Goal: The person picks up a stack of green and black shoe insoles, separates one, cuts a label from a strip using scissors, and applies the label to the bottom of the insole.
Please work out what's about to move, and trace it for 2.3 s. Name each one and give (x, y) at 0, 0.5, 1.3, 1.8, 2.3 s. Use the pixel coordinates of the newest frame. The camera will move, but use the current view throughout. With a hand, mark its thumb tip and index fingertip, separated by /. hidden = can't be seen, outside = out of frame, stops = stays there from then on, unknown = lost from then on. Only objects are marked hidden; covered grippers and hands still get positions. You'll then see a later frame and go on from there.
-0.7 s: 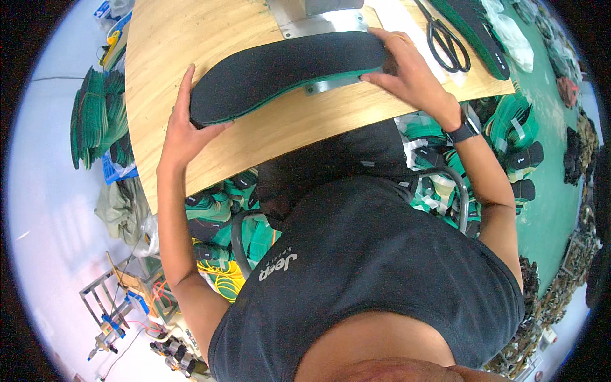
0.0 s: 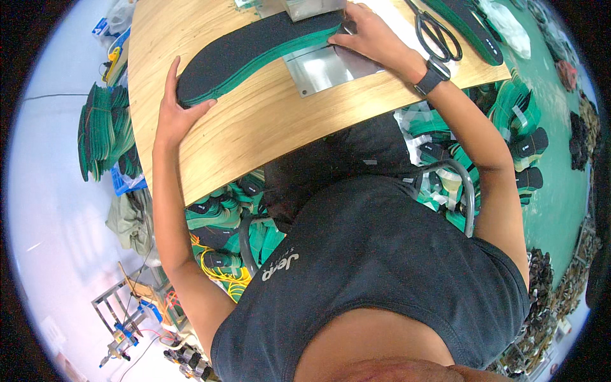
translucent label strip: hidden hidden (392, 59) (354, 99) (331, 111)
black scissors: (432, 30) hidden hidden (454, 35) (429, 120)
left hand: (214, 103)/(181, 57) (149, 102)/(147, 83) (396, 27)/(390, 18) (359, 50)/(364, 54) (347, 61)/(353, 63)
right hand: (336, 37)/(334, 12) (383, 8)/(391, 2) (419, 11)/(425, 23) (455, 34)/(456, 29) (442, 161)/(406, 112)

